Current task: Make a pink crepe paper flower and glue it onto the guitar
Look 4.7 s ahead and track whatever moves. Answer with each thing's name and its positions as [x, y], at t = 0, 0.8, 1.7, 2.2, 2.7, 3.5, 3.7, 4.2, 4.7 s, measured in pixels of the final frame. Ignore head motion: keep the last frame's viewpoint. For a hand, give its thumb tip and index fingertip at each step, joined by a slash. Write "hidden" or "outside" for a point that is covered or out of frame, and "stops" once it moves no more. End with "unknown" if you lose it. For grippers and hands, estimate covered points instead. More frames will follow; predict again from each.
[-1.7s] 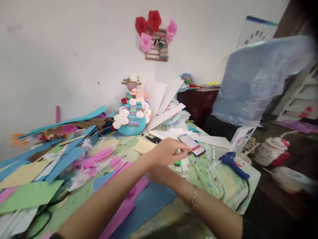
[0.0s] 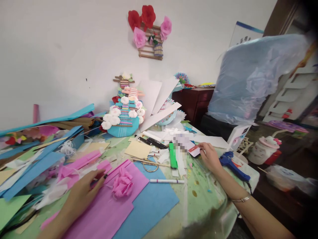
pink crepe paper flower: [123, 183] [123, 183] [116, 189] [114, 188] [118, 187] [117, 193] [117, 195] [115, 193] [112, 196]
left hand: [106, 177]/[106, 174] [108, 178]/[111, 176] [117, 176]/[119, 171] [116, 181]/[121, 173] [115, 183]/[120, 176] [115, 193]/[121, 187] [119, 192]/[122, 189] [116, 191]/[118, 189] [116, 185]/[111, 193]
right hand: [202, 150]/[198, 147] [143, 180]/[138, 181] [125, 182]/[119, 168] [125, 177]/[119, 175] [127, 175]/[124, 176] [129, 180]/[123, 182] [129, 183]/[125, 185] [125, 188]/[124, 187] [123, 188]/[123, 188]

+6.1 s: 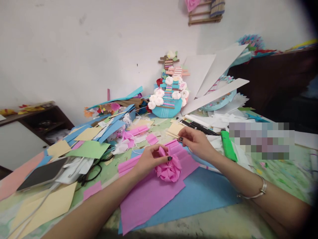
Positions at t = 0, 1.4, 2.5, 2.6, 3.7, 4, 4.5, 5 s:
thin wooden stick: [188, 141] [180, 149] [182, 151] [183, 151] [181, 151] stops
right hand: [183, 140]/[179, 140] [171, 155]/[167, 153] [176, 156]/[184, 159] [175, 156]/[184, 158] [172, 155]/[173, 154] [172, 154]/[175, 156] [173, 154]/[174, 156] [173, 155]/[177, 155]

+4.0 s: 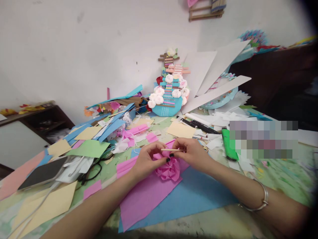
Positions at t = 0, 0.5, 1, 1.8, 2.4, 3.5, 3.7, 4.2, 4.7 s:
left hand: [170, 159]/[166, 156] [170, 159]/[167, 156] [169, 157]/[163, 152] [172, 163]/[167, 158] [170, 161]/[166, 157] [166, 156]/[165, 153] [167, 157]/[165, 152] [168, 153]/[168, 152] [169, 155]/[170, 156]
right hand: [172, 153]/[175, 155] [173, 152]/[175, 155] [173, 154]/[178, 154] [173, 160]/[176, 155] [172, 156]/[172, 157] [174, 150]/[166, 150] [175, 150]/[164, 149] [173, 149]/[167, 146] [173, 152]/[175, 154]

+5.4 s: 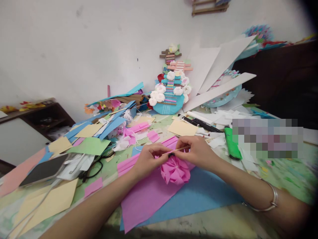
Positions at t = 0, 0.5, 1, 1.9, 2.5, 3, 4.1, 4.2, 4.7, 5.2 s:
pink crepe paper flower: [175, 170] [174, 170] [175, 171] [173, 166] [173, 163] [173, 163] [175, 170] [175, 167] [167, 157] [170, 163]
left hand: [170, 155]/[174, 154] [167, 155]/[171, 157] [170, 158]/[173, 156] [168, 150]/[169, 143] [171, 152]/[167, 149] [168, 161]/[169, 151] [170, 162]/[167, 157] [167, 153]/[168, 155] [169, 155]/[167, 147] [172, 156]/[170, 149]
right hand: [175, 152]/[178, 153] [175, 152]/[184, 158] [173, 153]/[183, 157] [175, 150]/[180, 155] [174, 149]/[178, 150] [175, 147]/[180, 154] [173, 154]/[178, 154] [174, 151]/[178, 154] [174, 146]/[186, 156] [174, 145]/[185, 155]

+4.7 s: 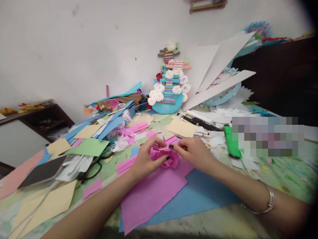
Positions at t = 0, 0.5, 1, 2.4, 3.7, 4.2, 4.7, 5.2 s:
pink crepe paper flower: [165, 157] [169, 163] [169, 165] [169, 166] [166, 162] [166, 160] [169, 164] [168, 165]
thin wooden stick: [178, 144] [176, 147] [175, 148] [171, 151] hidden [177, 149] stops
left hand: [168, 155]/[165, 147] [171, 156]/[169, 149] [168, 154]/[170, 149] [167, 158]/[167, 152] [167, 153]/[166, 149] [162, 152]/[167, 147] [168, 154]/[171, 148] [168, 149]/[171, 150]
right hand: [173, 145]/[185, 156] [173, 144]/[184, 154] [172, 157]/[172, 155] [176, 157]/[171, 156] [172, 152]/[168, 143] [174, 148]/[173, 150] [173, 147]/[174, 150] [173, 147]/[178, 152]

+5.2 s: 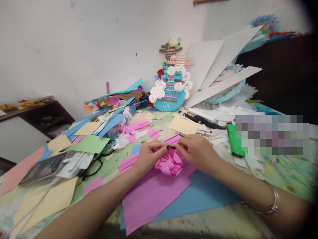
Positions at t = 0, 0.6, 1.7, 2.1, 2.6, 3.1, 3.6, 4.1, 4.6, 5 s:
pink crepe paper flower: [169, 163] [169, 164] [171, 166] [172, 166] [172, 168] [171, 168] [174, 168] [172, 166] stops
left hand: [170, 147]/[173, 148] [170, 149]/[171, 149] [171, 152]/[173, 147] [171, 153]/[173, 148] [172, 151]/[174, 151] [172, 151]/[173, 155] [172, 153]/[175, 152] [166, 152]/[174, 152] [170, 157]/[174, 151] [166, 159]/[173, 153]
right hand: [175, 145]/[180, 150] [174, 145]/[182, 151] [173, 144]/[187, 154] [172, 145]/[185, 153] [173, 146]/[187, 154] [174, 147]/[186, 155] [173, 150]/[182, 152] [175, 149]/[185, 158] [174, 150]/[186, 157] [173, 154]/[184, 158]

